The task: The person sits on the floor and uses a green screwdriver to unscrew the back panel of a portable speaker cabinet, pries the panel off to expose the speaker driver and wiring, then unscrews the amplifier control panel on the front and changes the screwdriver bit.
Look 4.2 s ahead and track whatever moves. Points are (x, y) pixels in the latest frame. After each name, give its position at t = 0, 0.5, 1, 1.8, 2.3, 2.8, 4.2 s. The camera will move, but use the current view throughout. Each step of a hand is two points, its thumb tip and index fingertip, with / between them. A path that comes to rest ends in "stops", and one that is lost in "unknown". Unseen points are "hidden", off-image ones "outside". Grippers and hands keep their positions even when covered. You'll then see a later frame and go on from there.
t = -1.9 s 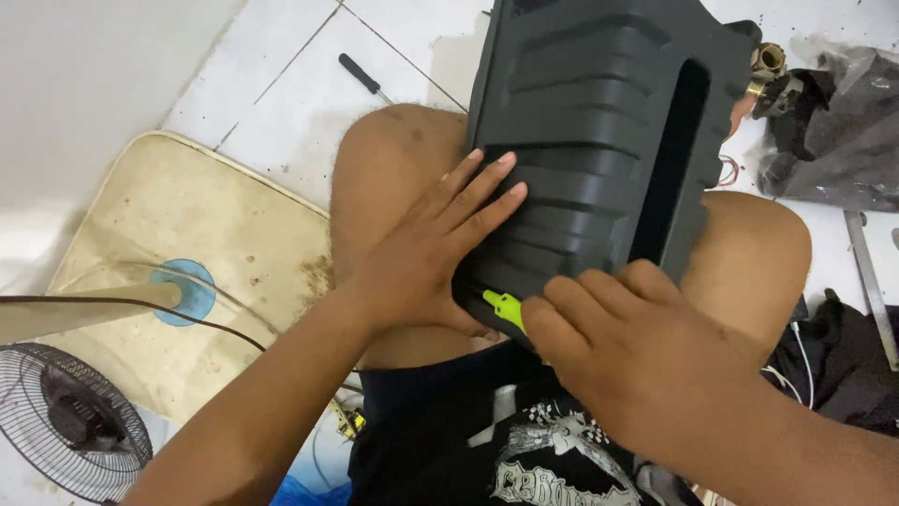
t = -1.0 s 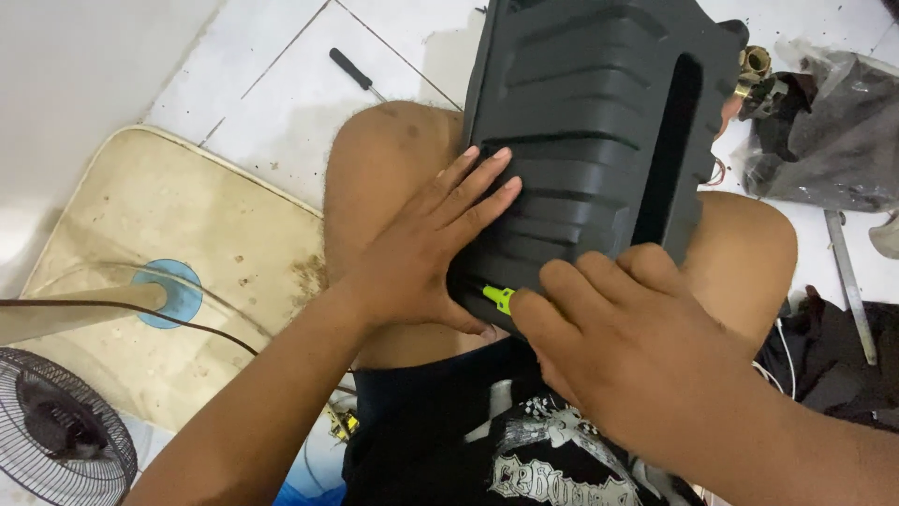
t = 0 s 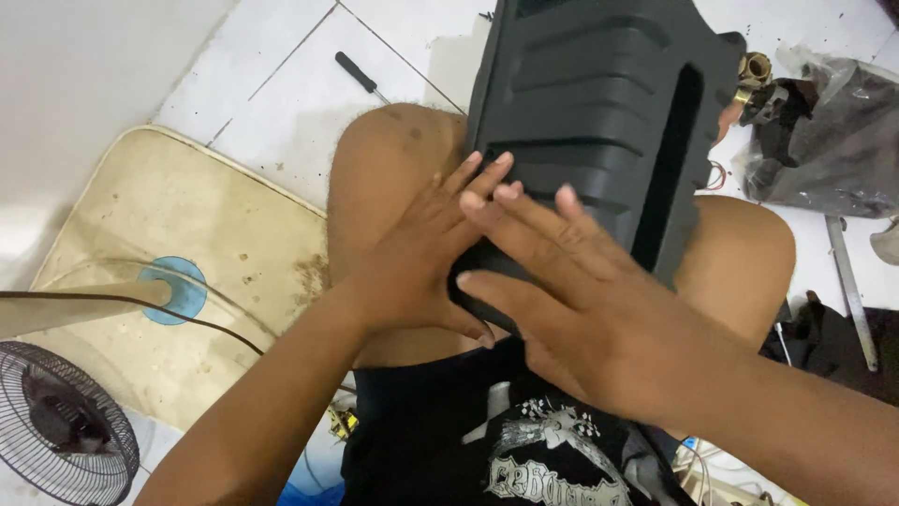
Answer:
green screwdriver: (530, 311) (548, 324) (524, 299) (535, 322) (536, 326) stops
black ribbed speaker back shell: (593, 152) (607, 154) (606, 146) (601, 158) (595, 162) (599, 161) (581, 167)
speaker front panel with driver and wires: (475, 98) (483, 133) (483, 124) (479, 145) (475, 145) (478, 143) (463, 146)
left hand: (490, 354)/(518, 187) (521, 339)/(533, 332) (507, 322)/(548, 269) (548, 394)/(578, 298) (540, 348)/(534, 321) (534, 368)/(575, 304) (467, 337)/(482, 218)
right hand: (524, 344)/(478, 287) (503, 354)/(491, 235) (521, 323)/(550, 305) (572, 372)/(555, 349) (547, 364)/(596, 358) (549, 362)/(551, 338) (556, 364)/(589, 359)

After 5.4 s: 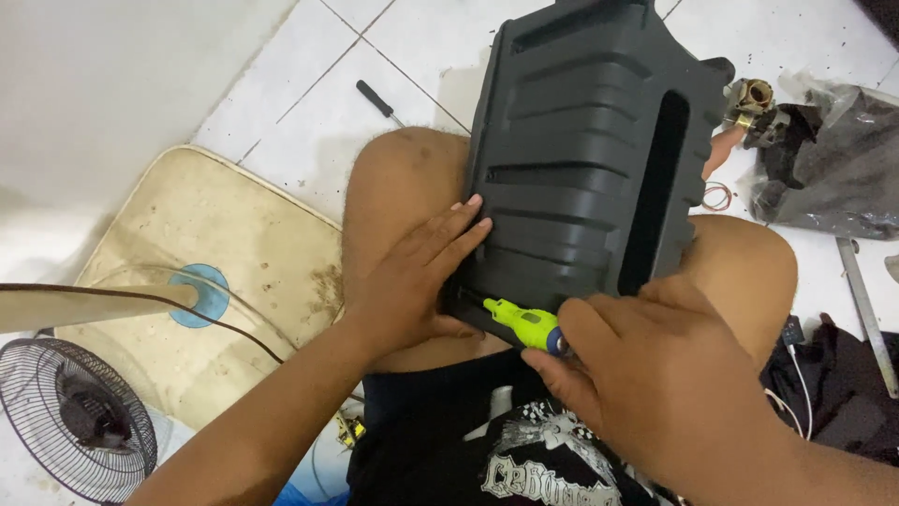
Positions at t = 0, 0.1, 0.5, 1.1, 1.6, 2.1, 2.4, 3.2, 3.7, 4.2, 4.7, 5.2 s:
green screwdriver: (525, 323) (529, 325) (521, 320) (530, 327) (511, 324) (523, 321) (512, 315) (515, 314) (521, 314) (570, 322) (576, 340) (569, 338)
black ribbed speaker back shell: (583, 174) (581, 176) (582, 173) (582, 174) (580, 175) (582, 174) (580, 174) (582, 173) (581, 171) (586, 170) (569, 188) (565, 180)
speaker front panel with driver and wires: (472, 155) (470, 156) (471, 155) (471, 156) (470, 160) (472, 156) (472, 157) (471, 156) (472, 155) (476, 159) (461, 171) (457, 167)
left hand: (472, 338)/(488, 222) (474, 338)/(487, 221) (473, 340)/(488, 221) (472, 337)/(488, 222) (470, 340)/(489, 223) (470, 339)/(490, 223) (473, 338)/(489, 221) (474, 335)/(490, 222) (475, 338)/(488, 220) (460, 328)/(463, 285) (471, 362)/(460, 311) (448, 340)/(452, 303)
right hand: (539, 357)/(584, 352) (561, 366)/(573, 338) (540, 347)/(560, 338) (509, 375)/(562, 321) (544, 365)/(520, 303) (533, 342)/(560, 327) (532, 363)/(523, 303) (549, 356)/(531, 312) (559, 360)/(531, 311) (604, 371)/(602, 315) (608, 377)/(598, 330) (598, 376)/(597, 327)

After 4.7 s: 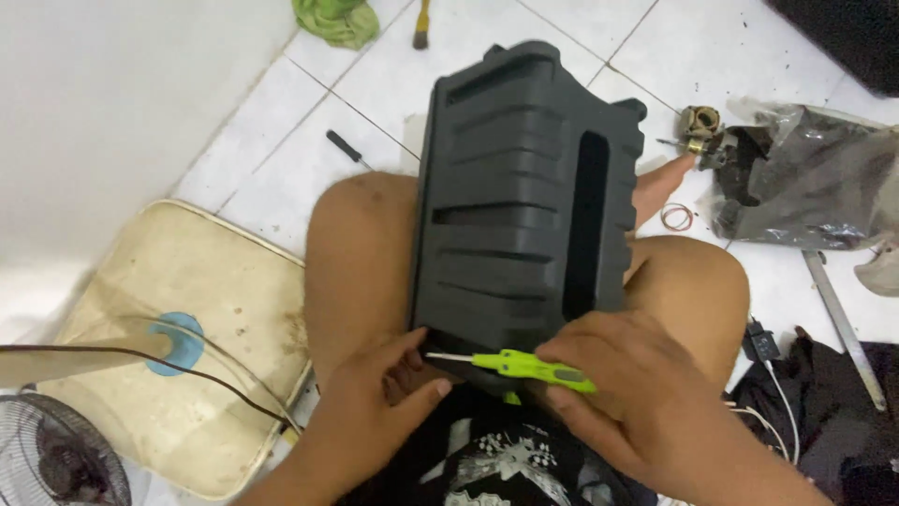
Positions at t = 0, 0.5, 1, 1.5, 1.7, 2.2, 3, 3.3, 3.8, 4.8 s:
green screwdriver: (523, 365) (515, 364) (484, 354) (492, 353) (496, 351) (497, 350) (475, 347) (473, 351) (464, 349) (479, 354)
left hand: (436, 392)/(427, 341) (414, 371)/(419, 334) (414, 367)/(420, 318) (421, 362)/(423, 318) (422, 363)/(426, 320) (423, 363)/(432, 325) (431, 387)/(443, 336) (431, 384)/(442, 337) (428, 378)/(438, 337) (416, 370)/(427, 326)
right hand: (554, 400)/(542, 354) (545, 400)/(539, 352) (497, 384)/(513, 357) (508, 387)/(520, 347) (509, 385)/(525, 350) (505, 380)/(531, 350) (506, 389)/(487, 340) (502, 380)/(486, 345) (501, 390)/(481, 342) (518, 401)/(500, 352)

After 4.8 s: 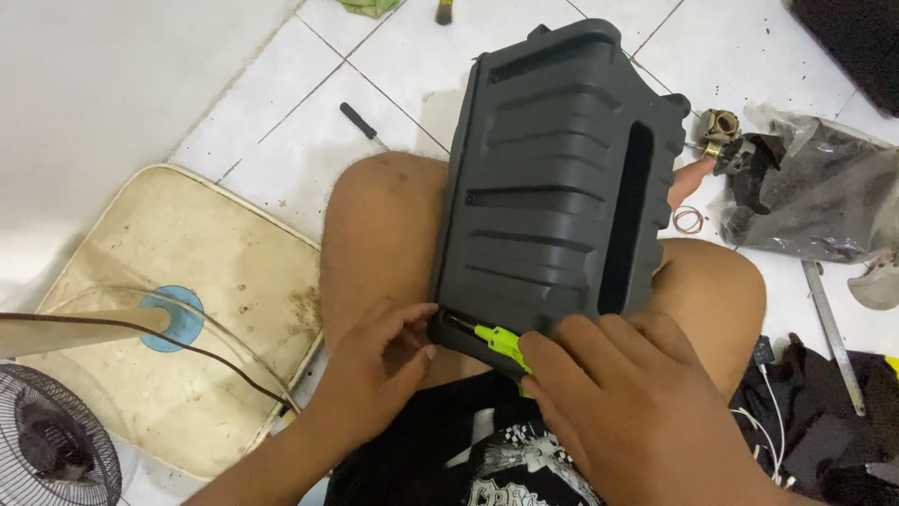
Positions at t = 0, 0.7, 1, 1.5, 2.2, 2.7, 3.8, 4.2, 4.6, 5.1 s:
green screwdriver: (503, 343) (508, 340) (510, 338) (511, 344) (517, 350) (694, 414) hidden hidden hidden hidden
black ribbed speaker back shell: (552, 200) (555, 204) (553, 204) (552, 208) (552, 203) (565, 189) (649, 193) (638, 192) stops
speaker front panel with driver and wires: (449, 188) (457, 191) (455, 191) (450, 194) (446, 193) (464, 183) (509, 189) (494, 187) stops
left hand: (424, 357)/(437, 313) (428, 363)/(442, 314) (431, 363)/(443, 320) (457, 387)/(458, 331) (431, 356)/(447, 327) (480, 352)/(456, 267) (541, 340)/(525, 276) (531, 342)/(532, 316) (521, 342)/(520, 316) (524, 339)/(526, 315)
right hand: (541, 391)/(527, 342) (547, 387)/(530, 335) (559, 393)/(532, 342) (552, 396)/(529, 346) (563, 403)/(545, 360) (678, 355)/(672, 350) (670, 381)/(692, 362) (668, 381)/(687, 367) (660, 389)/(676, 387) (650, 374)/(678, 379)

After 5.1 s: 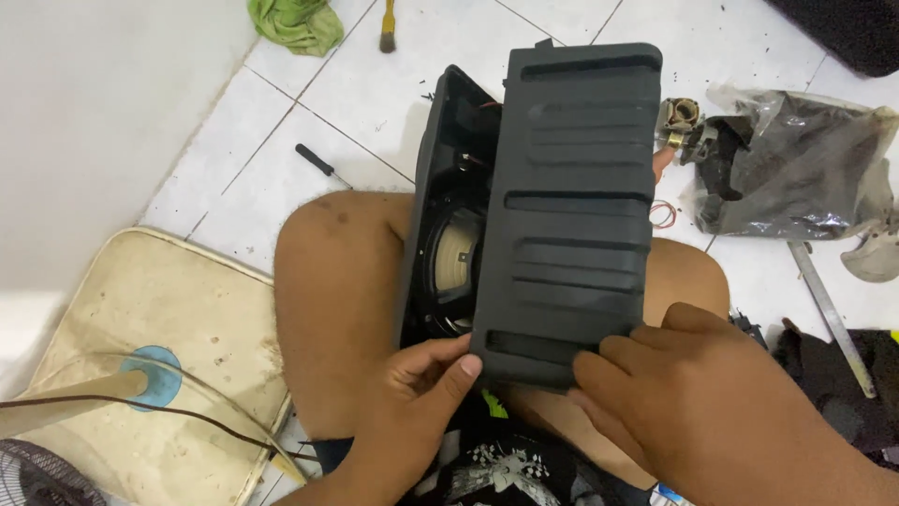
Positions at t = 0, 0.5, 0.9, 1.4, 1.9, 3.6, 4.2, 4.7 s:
green screwdriver: hidden hidden hidden hidden (775, 420) hidden (461, 92) hidden
black ribbed speaker back shell: (569, 214) (581, 218) (604, 216) (654, 210) (703, 221) hidden hidden (618, 210)
speaker front panel with driver and wires: (447, 218) (453, 230) (465, 221) (459, 230) stops
left hand: (469, 372)/(475, 345) (490, 373)/(496, 350) (513, 368)/(517, 341) (589, 396)/(554, 322) (692, 394)/(674, 325) unknown
right hand: (593, 401)/(621, 404) (629, 399)/(631, 395) (645, 392)/(662, 394) (695, 382)/(701, 381) (787, 349)/(766, 306) outside/(445, 5) (389, 27)/(420, 74) outside

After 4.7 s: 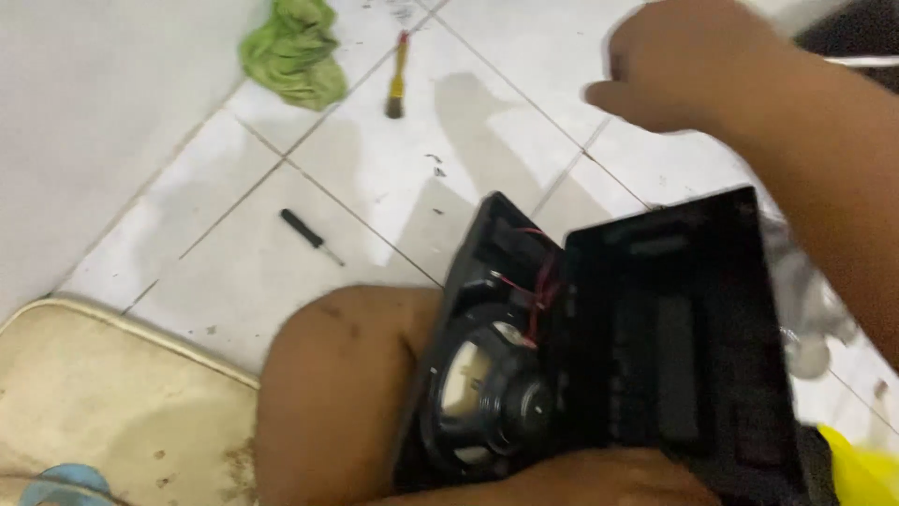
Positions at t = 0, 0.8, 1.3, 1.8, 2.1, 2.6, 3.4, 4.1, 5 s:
black ribbed speaker back shell: (674, 344) (750, 391) (766, 407) (752, 393) (759, 390) (778, 364) (733, 477) (748, 501) (732, 458)
speaker front panel with driver and wires: (485, 351) (499, 331) (536, 149) (548, 115) (585, 120) stops
left hand: outside (470, 305)/(453, 270) (491, 122)/(483, 118) (517, 115)/(496, 108) (544, 121)/(512, 95) (868, 346)/(828, 249) (675, 402)/(657, 300) (685, 442)/(693, 420) (614, 412)/(617, 356)
right hand: (601, 90)/(640, 79) (898, 401)/(889, 319) outside/(889, 382) (882, 451)/(881, 394) (898, 449)/(894, 377) (776, 430)/(847, 338) outside (842, 497)/(846, 475) (818, 473)/(827, 447)

